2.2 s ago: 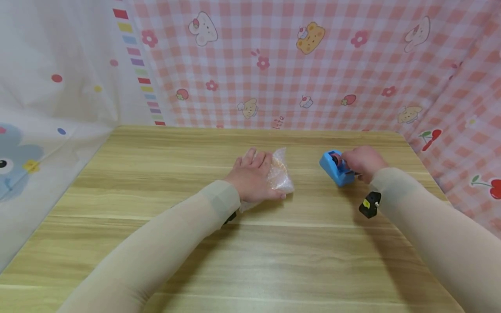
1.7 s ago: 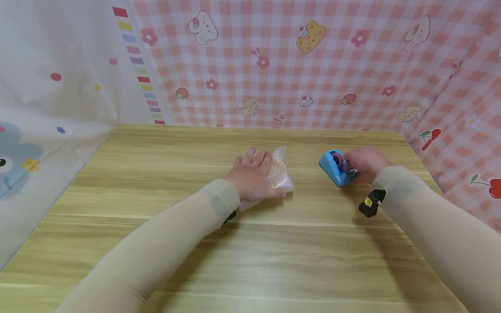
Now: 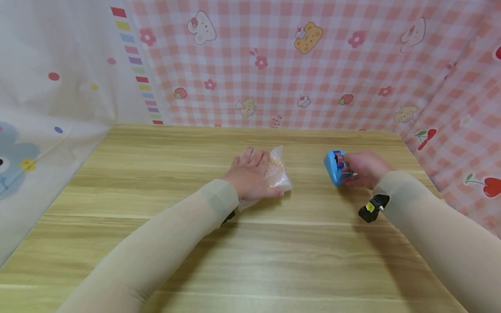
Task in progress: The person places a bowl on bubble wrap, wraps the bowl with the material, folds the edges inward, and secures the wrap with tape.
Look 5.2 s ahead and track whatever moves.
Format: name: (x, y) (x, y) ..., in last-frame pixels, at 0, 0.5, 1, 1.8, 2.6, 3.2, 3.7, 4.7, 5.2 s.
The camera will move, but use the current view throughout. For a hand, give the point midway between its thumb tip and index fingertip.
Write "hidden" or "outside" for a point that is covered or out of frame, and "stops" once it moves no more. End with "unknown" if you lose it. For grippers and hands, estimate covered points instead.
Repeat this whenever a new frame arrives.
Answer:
right hand: (339, 161) (338, 163) (338, 162) (339, 162) (340, 172) (338, 178) (337, 181) stops

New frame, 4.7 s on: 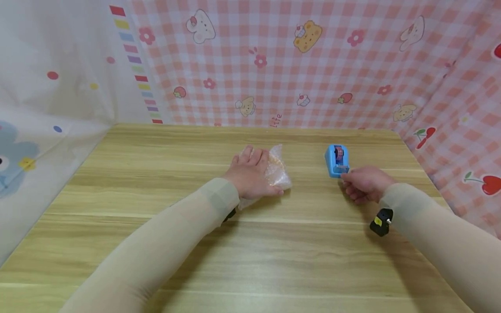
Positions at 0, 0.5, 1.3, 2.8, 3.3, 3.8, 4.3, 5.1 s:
strip of clear tape: (342, 174) (343, 175) (343, 175) (343, 175) (343, 175) (343, 178) (340, 173) (320, 170)
right hand: (337, 181) (338, 182) (338, 182) (339, 181) (339, 181) (340, 185) (334, 184) (315, 175)

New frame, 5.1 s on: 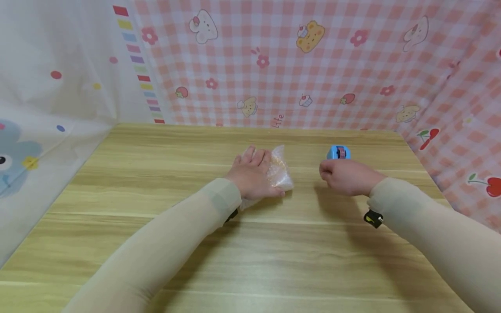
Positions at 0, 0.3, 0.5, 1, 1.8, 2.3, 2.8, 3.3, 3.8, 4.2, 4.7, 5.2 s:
strip of clear tape: (322, 170) (309, 171) (298, 171) (281, 168) (273, 168) (273, 168) (275, 167) hidden hidden hidden hidden hidden
right hand: (318, 176) (306, 176) (300, 177) (286, 170) (269, 164) (271, 165) (275, 168) (278, 169) (280, 171) (280, 172) (280, 172) (283, 165)

